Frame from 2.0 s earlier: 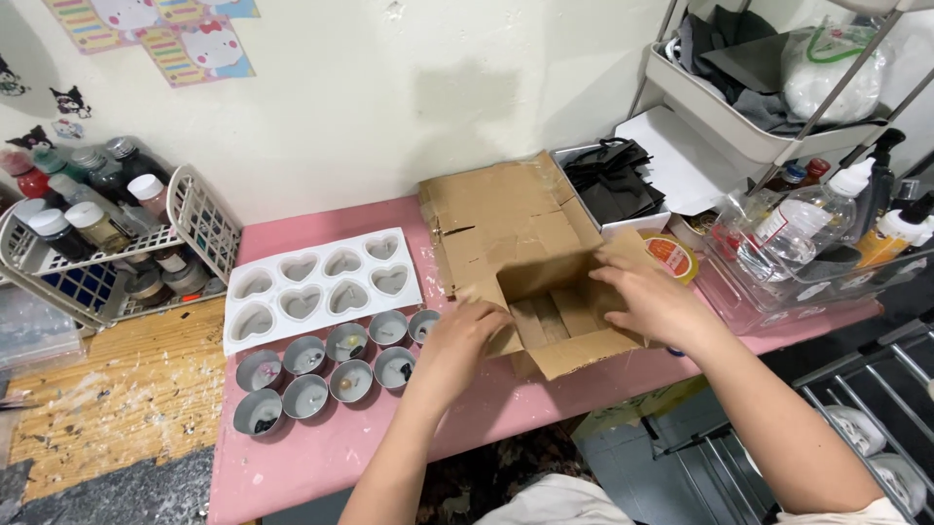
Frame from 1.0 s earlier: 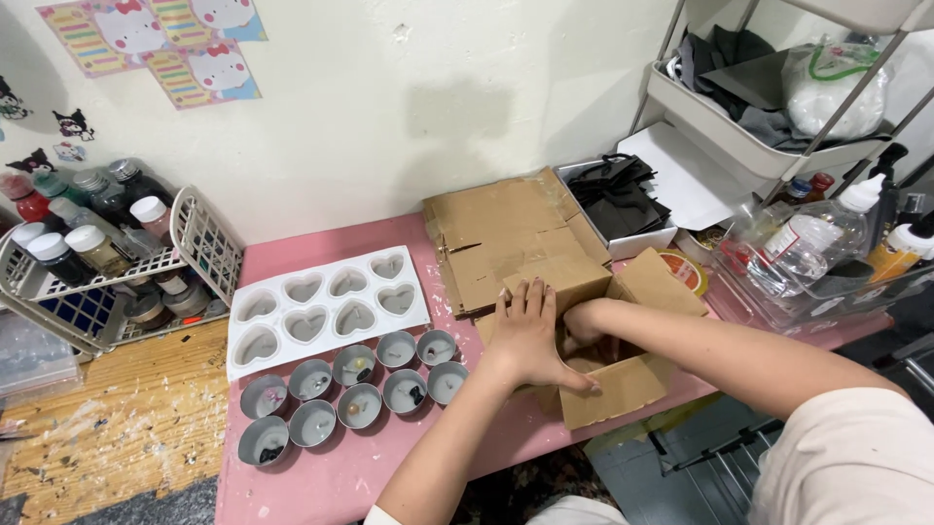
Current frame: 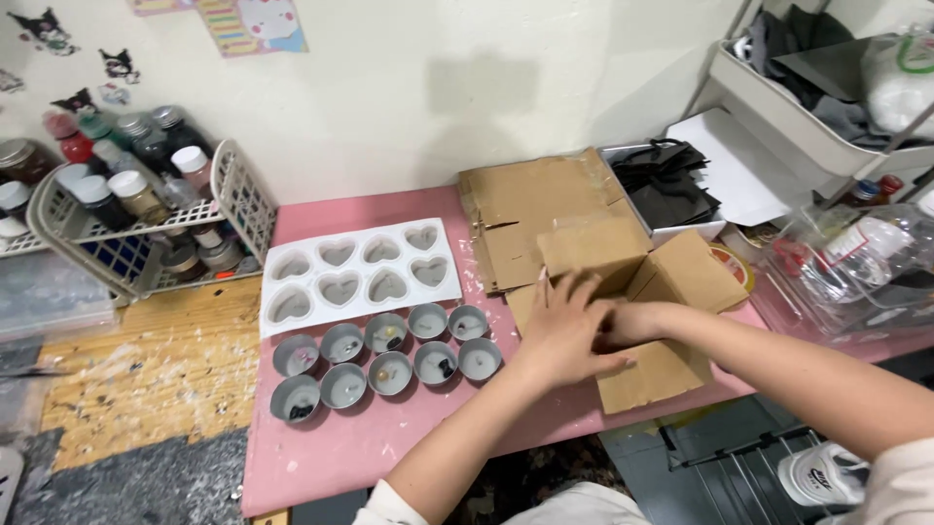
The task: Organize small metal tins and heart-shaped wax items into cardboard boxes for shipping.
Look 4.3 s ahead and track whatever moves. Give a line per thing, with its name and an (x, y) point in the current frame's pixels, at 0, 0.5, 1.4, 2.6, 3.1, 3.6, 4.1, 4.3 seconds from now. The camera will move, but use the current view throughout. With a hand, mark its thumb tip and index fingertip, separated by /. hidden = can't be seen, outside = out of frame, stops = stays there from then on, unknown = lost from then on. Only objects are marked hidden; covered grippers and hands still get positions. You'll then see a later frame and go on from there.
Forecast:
small cardboard box: (630, 314) (636, 287) stops
small round metal tin: (479, 359) (479, 359) (479, 354) (580, 310) (592, 306) stops
small black paper bag: (664, 179) (664, 179) (664, 179) (664, 179) (664, 179) (675, 176) (606, 222) (494, 293)
left hand: (627, 372)/(598, 297) (588, 350)/(581, 335) (477, 280)/(482, 268) (536, 304)/(545, 286) (540, 298)/(546, 280) (539, 296)/(546, 280) (503, 275)/(491, 228) (474, 295)/(454, 213)
right hand: (596, 341)/(593, 334) (583, 335)/(588, 317) (473, 391)/(499, 325) (595, 331)/(575, 291) (713, 182)/(723, 168) (705, 186)/(726, 187) (632, 278)/(672, 269) (512, 350)/(530, 334)

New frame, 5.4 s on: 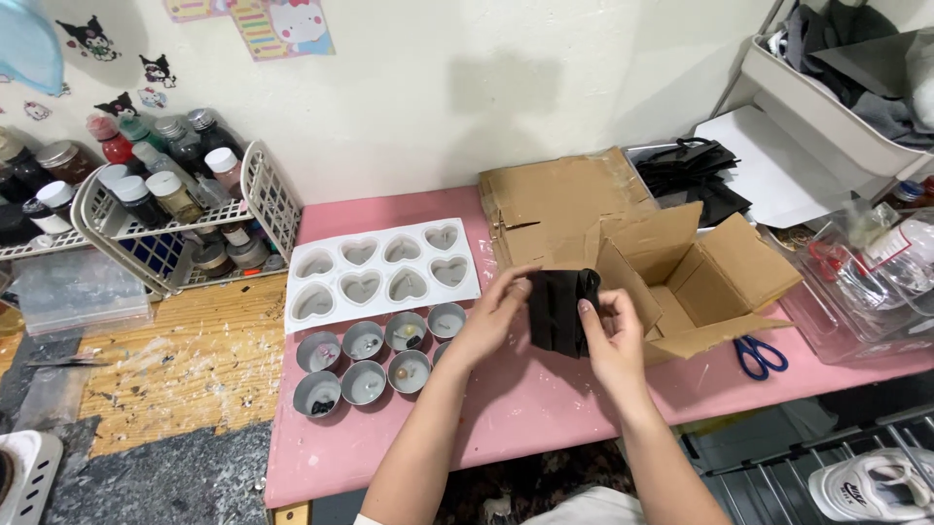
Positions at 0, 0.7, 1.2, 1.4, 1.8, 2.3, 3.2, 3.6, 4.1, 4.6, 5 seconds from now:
small black paper bag: (560, 311) (548, 323) (589, 345) (578, 341) (554, 324) (557, 345) (556, 353) stops
heart-shaped wax piece: (448, 271) (448, 271) (448, 271) (448, 271) (448, 271) (448, 271) (448, 271) (444, 271) (442, 273) (442, 269) (457, 230)
left hand: (522, 283)/(537, 268) (502, 273)/(516, 286) (553, 318)/(544, 302) (567, 333)/(553, 323) (551, 321)/(534, 322) (465, 286)/(459, 272) (449, 295)/(436, 283) (444, 297)/(418, 249) (443, 297)/(417, 249) (445, 296)/(416, 249) (449, 292)/(419, 254)
right hand: (583, 305)/(589, 307) (642, 298)/(630, 309) (656, 296)/(650, 301) (629, 292)/(627, 294) (564, 326)/(586, 279) (539, 331)/(541, 288) (453, 252)/(467, 249) (454, 248)/(461, 247) (450, 271)/(458, 233) (443, 268)/(448, 261) (464, 227)/(470, 233)

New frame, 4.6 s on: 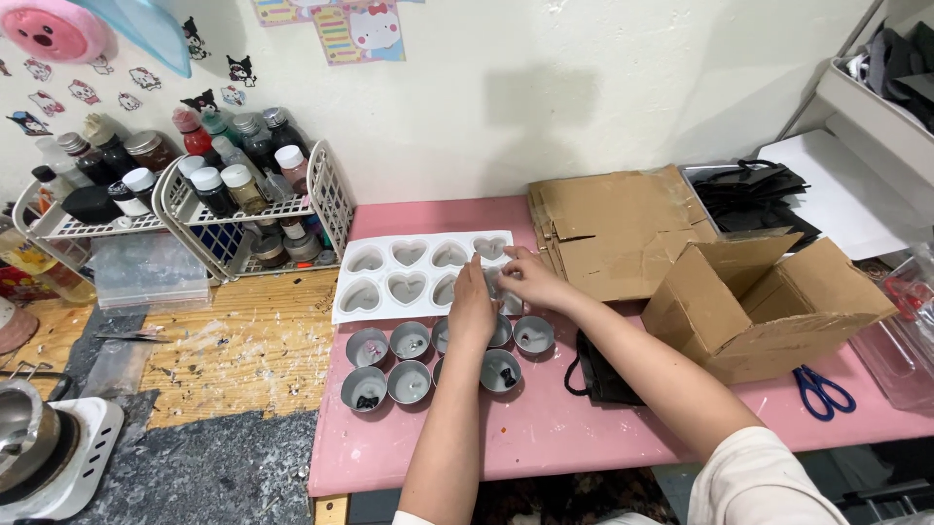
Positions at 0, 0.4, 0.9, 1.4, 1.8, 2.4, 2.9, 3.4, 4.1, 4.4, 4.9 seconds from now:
small cardboard box: (759, 309) (759, 309) (759, 309) (759, 309) (759, 309) (759, 309) (759, 309) (759, 309) (759, 309) (774, 330) (750, 346)
small black paper bag: (607, 372) (607, 372) (620, 382) (626, 383) (643, 374) (637, 371) (624, 361) (631, 369) (657, 396) (914, 307) (761, 342)
heart-shaped wax piece: (495, 277) (516, 240) (596, 317) (658, 309) (673, 323) (643, 344) (627, 357) hidden hidden hidden hidden
left hand: (498, 305)/(474, 256) (504, 301)/(478, 260) (614, 392)/(577, 383) (605, 376)/(612, 358) (618, 379)/(617, 373) (624, 391)/(615, 376) (623, 388)/(616, 371) (627, 377)/(616, 359) (649, 343)/(652, 311) (847, 394)/(849, 296) (723, 406)/(735, 370)
right hand: (498, 276)/(503, 269) (525, 237)/(529, 243) (610, 317)/(602, 309) (673, 315)/(667, 304) (688, 335)/(691, 317) (658, 348)/(665, 330) (642, 366)/(640, 340) (649, 390)/(646, 327) (711, 394)/(703, 380) outside (773, 311)/(775, 302)

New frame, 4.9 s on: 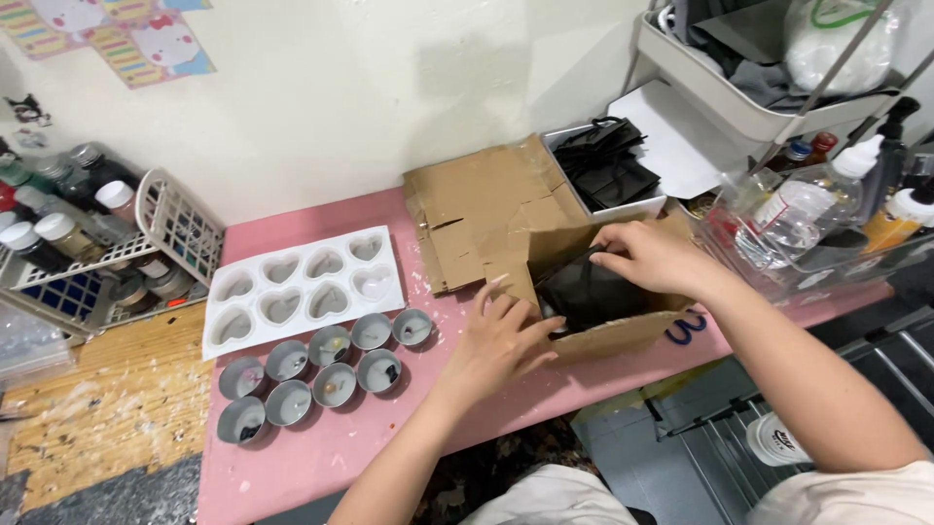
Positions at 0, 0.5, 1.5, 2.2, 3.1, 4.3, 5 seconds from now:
small cardboard box: (601, 292) (578, 309) (565, 313) (535, 320) (522, 318) stops
small black paper bag: (591, 289) (605, 307) (568, 325) (568, 325) hidden hidden hidden
left hand: (552, 355)/(556, 321) (532, 382)/(536, 375) (516, 376)/(510, 338) (503, 360)/(501, 335) (483, 332)/(439, 281) (501, 350)/(488, 312) (487, 336)/(488, 307)
right hand: (595, 260)/(599, 251) (607, 272)/(614, 262) (652, 278)/(664, 224) (584, 328)/(580, 319) (559, 295)/(546, 276) (509, 342)/(506, 314) (577, 302)/(592, 281)

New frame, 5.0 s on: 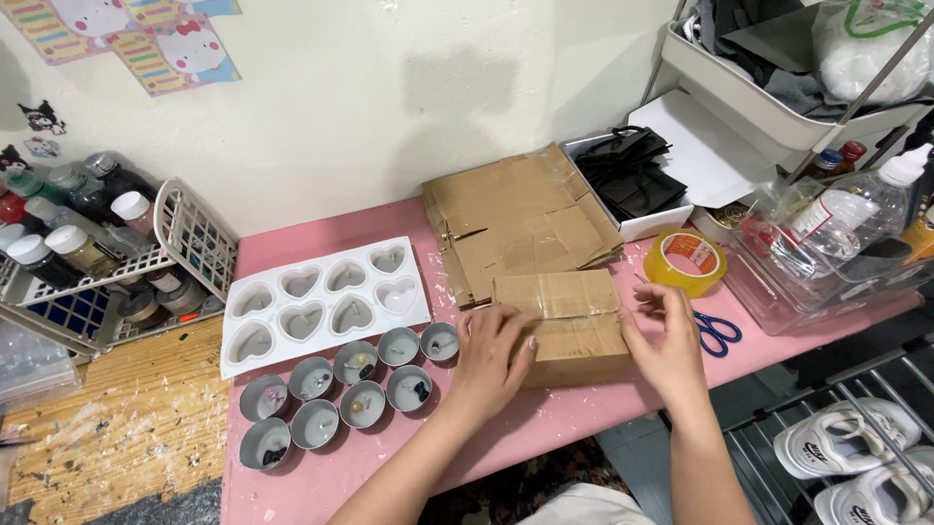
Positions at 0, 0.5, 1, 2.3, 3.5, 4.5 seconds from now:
small cardboard box: (562, 331) (562, 347) (572, 350) (573, 353) (593, 353) (587, 359)
left hand: (532, 347)/(533, 317) (564, 335)/(540, 282) (565, 336)/(555, 272) (580, 331)/(573, 270) (564, 432)/(537, 306) (573, 302)/(546, 285)
right hand: (625, 312)/(640, 290) (616, 321)/(613, 297) (619, 315)/(615, 294) (617, 316)/(613, 294) (644, 356)/(634, 325) (614, 376)/(612, 323)

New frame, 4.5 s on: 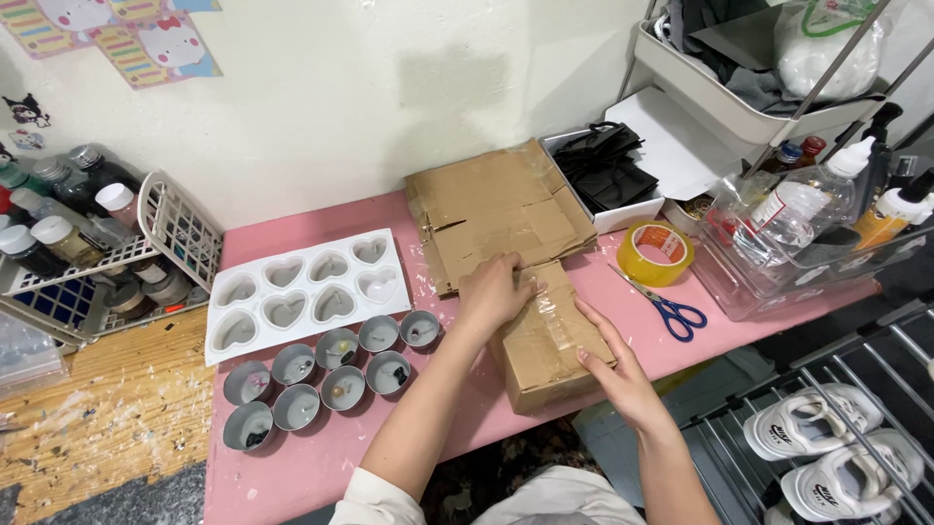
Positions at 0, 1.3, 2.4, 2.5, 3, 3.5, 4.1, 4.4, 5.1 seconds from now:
small cardboard box: (550, 338) (546, 325) (344, 193) stops
flattened cardboard boxes: (496, 211) (496, 211) (496, 211) (496, 211) (496, 211) (493, 205) (518, 140) (610, 120) (594, 133)
left hand: (543, 287)/(518, 271) (483, 275)/(487, 268) (429, 263)/(426, 257) (450, 273)/(449, 268) (463, 284)/(458, 279) (460, 278)/(435, 261) (507, 313)/(486, 279) (512, 313)/(484, 277) (512, 214)/(499, 190)
right hand: (578, 355)/(577, 305) (515, 395)/(581, 334) (392, 214)/(378, 156) (395, 207)/(382, 160) (418, 205)/(422, 166) (505, 266)/(488, 224) (569, 207)/(569, 183) (635, 192)/(634, 191) (631, 184)/(638, 181)

